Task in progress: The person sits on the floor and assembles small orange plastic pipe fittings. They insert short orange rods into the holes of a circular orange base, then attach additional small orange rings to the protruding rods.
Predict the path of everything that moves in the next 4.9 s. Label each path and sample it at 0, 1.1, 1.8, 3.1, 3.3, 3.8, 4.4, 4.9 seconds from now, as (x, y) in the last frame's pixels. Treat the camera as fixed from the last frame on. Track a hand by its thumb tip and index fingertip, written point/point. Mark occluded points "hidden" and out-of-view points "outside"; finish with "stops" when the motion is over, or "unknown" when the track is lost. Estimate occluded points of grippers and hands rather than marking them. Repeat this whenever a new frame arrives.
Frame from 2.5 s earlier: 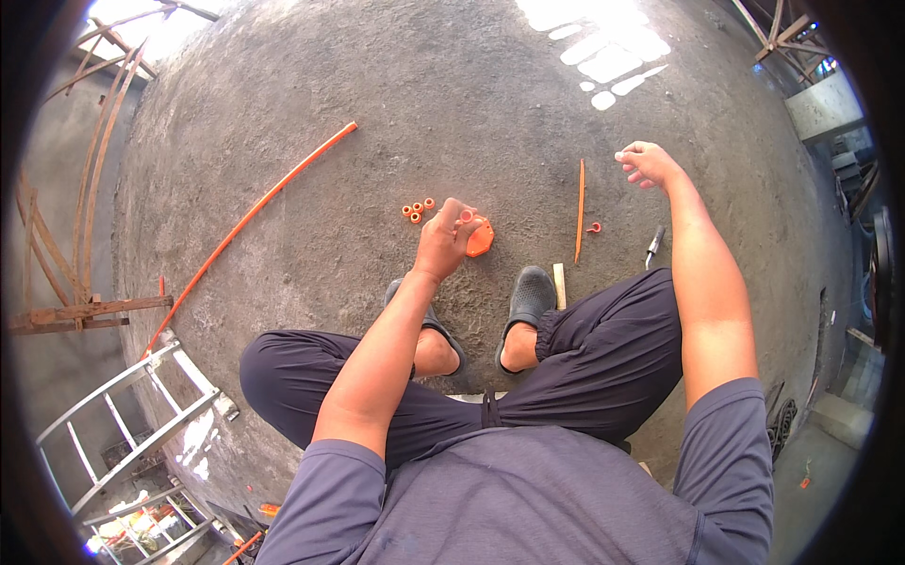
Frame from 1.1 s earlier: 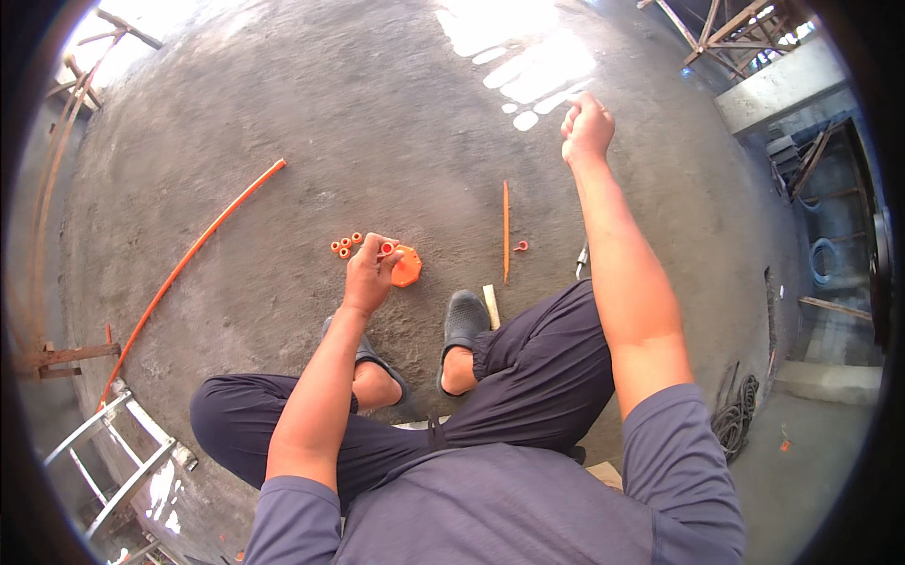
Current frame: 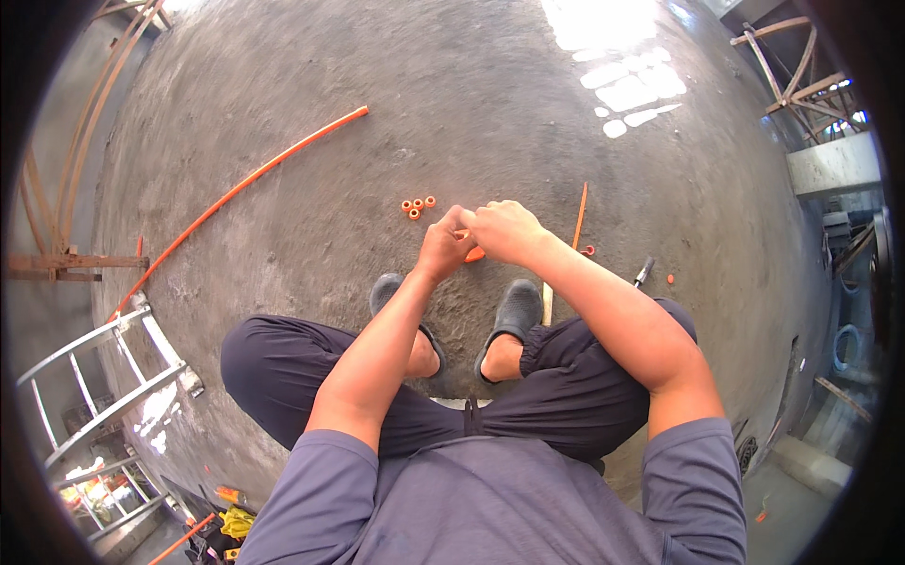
left hand: (475, 236)/(469, 224) (276, 183)/(267, 179) (265, 211)/(260, 213) stops
right hand: (478, 234)/(477, 224) (491, 224)/(489, 218) (498, 227)/(509, 215) (489, 227)/(489, 220) (483, 225)/(490, 220) (489, 237)/(493, 227) (476, 227)/(477, 224) (481, 228)/(485, 220)

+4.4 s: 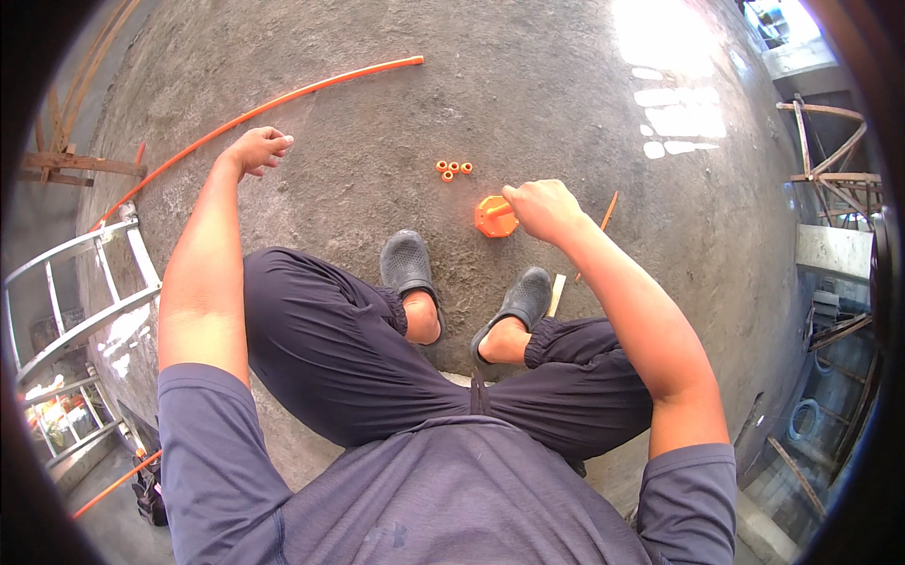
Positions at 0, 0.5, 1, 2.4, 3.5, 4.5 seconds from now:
left hand: (292, 138)/(284, 143) (291, 139)/(284, 144) (291, 138)/(284, 143) (327, 139)/(323, 130) (472, 240)/(483, 218) (486, 247)/(488, 228)

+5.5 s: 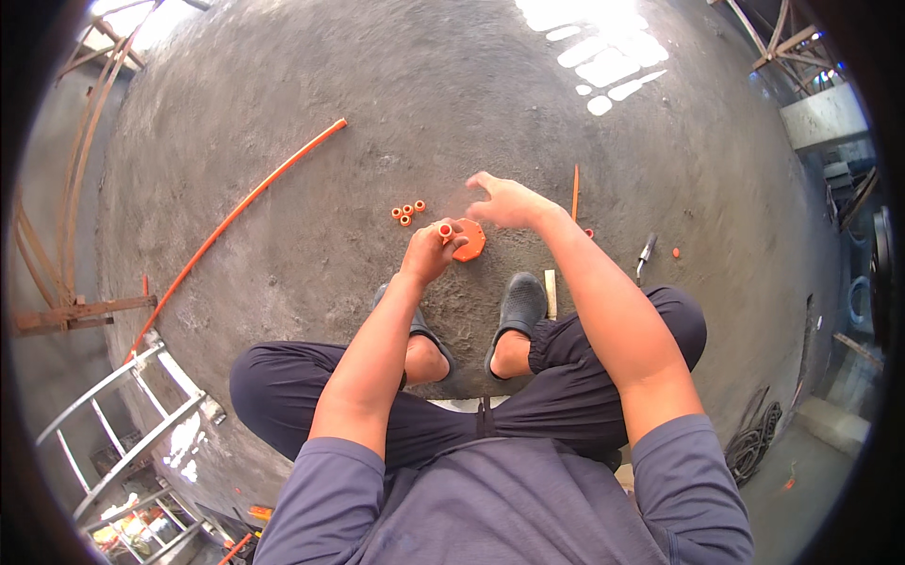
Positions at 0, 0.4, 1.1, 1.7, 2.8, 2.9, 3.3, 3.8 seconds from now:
right hand: (477, 218)/(477, 195) (473, 279)/(459, 256) (467, 276)/(456, 252) (463, 268)/(456, 251) (471, 272)/(466, 249) (471, 272)/(465, 249) (473, 268)/(467, 247) (471, 261)/(467, 245)

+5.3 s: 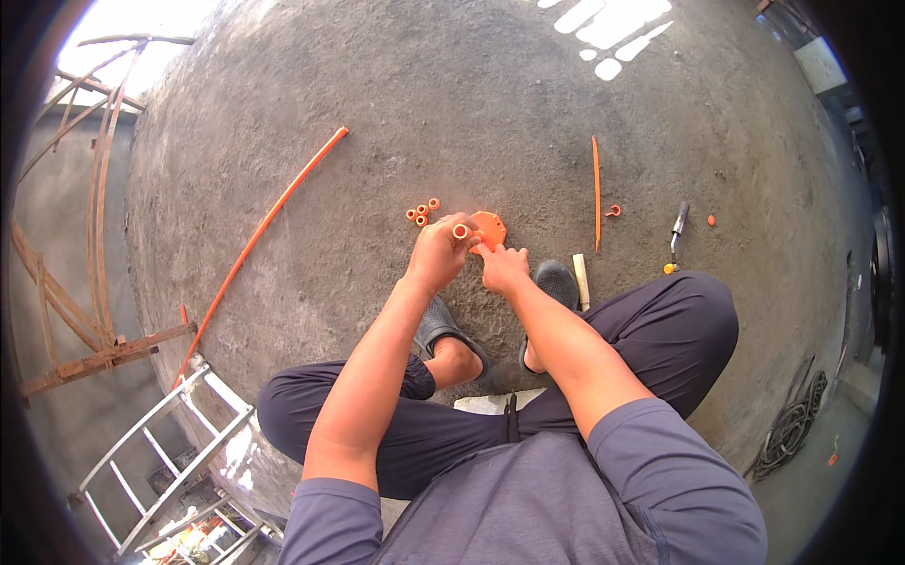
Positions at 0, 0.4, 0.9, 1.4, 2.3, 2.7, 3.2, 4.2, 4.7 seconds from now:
left hand: (475, 238)/(473, 229) (474, 240)/(476, 231) (475, 239)/(478, 228) (483, 236)/(485, 214) (280, 264)/(280, 264) (273, 253)/(276, 254) stops
right hand: (490, 270)/(485, 245) (494, 266)/(489, 242) (471, 185)/(483, 189) (415, 232)/(435, 215) (421, 226)/(445, 213) stops

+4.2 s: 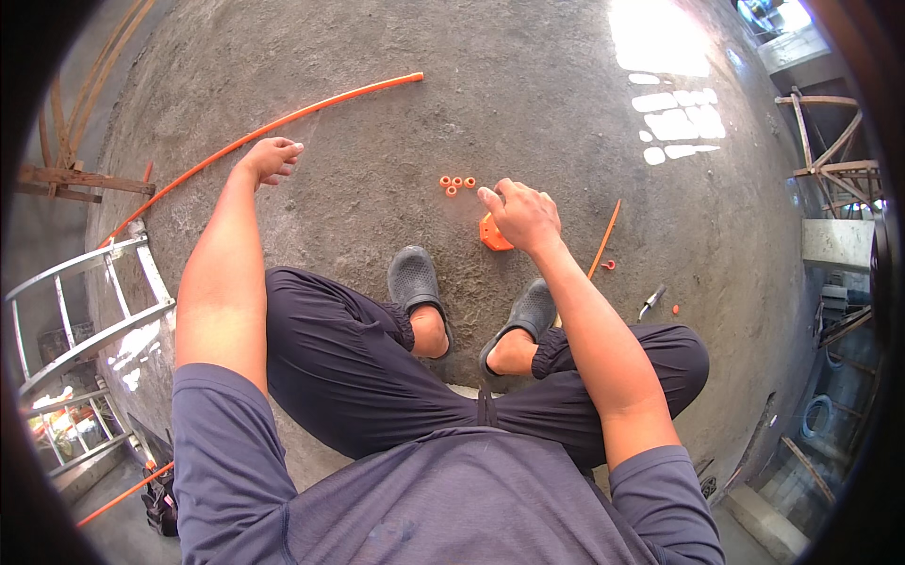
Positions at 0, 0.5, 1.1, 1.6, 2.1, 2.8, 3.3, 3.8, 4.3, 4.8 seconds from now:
left hand: (302, 145)/(296, 150) (302, 145)/(296, 149) (302, 145)/(297, 149) (302, 145)/(297, 148) (303, 145)/(298, 148) (310, 145)/(303, 146) (448, 197)/(437, 193) (494, 235)/(476, 237) stops
right hand: (484, 192)/(503, 197) (484, 193)/(502, 196) (484, 193)/(503, 198) (484, 193)/(503, 198) (483, 193)/(503, 198) (484, 192)/(504, 197) (485, 192)/(502, 196) (496, 193)/(508, 198) (500, 218)/(510, 213) (528, 234)/(528, 228)

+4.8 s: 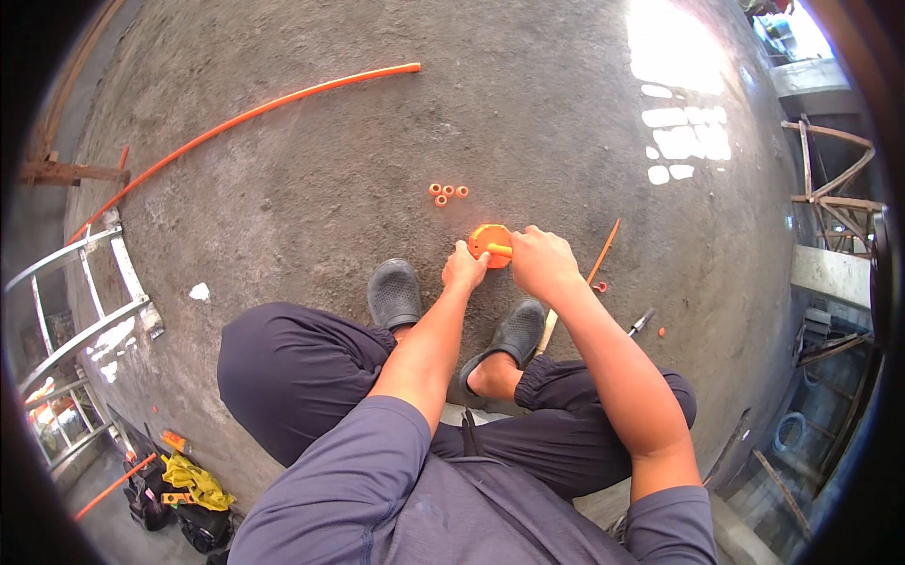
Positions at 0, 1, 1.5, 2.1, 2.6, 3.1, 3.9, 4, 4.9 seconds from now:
short orange pipe with end fitting: (502, 250) (497, 251) (496, 249) (496, 249) (498, 251) (502, 251) (542, 235) (551, 240) (590, 288)
left hand: (489, 253)/(465, 253) (489, 253)/(465, 251) (488, 253)/(465, 251) (486, 248)/(465, 249) (485, 246)/(466, 247) (484, 241)/(465, 241) (542, 179)/(560, 167) (552, 191)/(569, 175) (613, 275)/(618, 258)
right hand: (522, 260)/(523, 253) (506, 271)/(510, 268) (508, 269)/(512, 268) (511, 268)/(514, 263) (512, 265)/(516, 263) (524, 267)/(527, 261) (614, 268)/(628, 233) (620, 266)/(633, 232) (633, 280)/(635, 273)

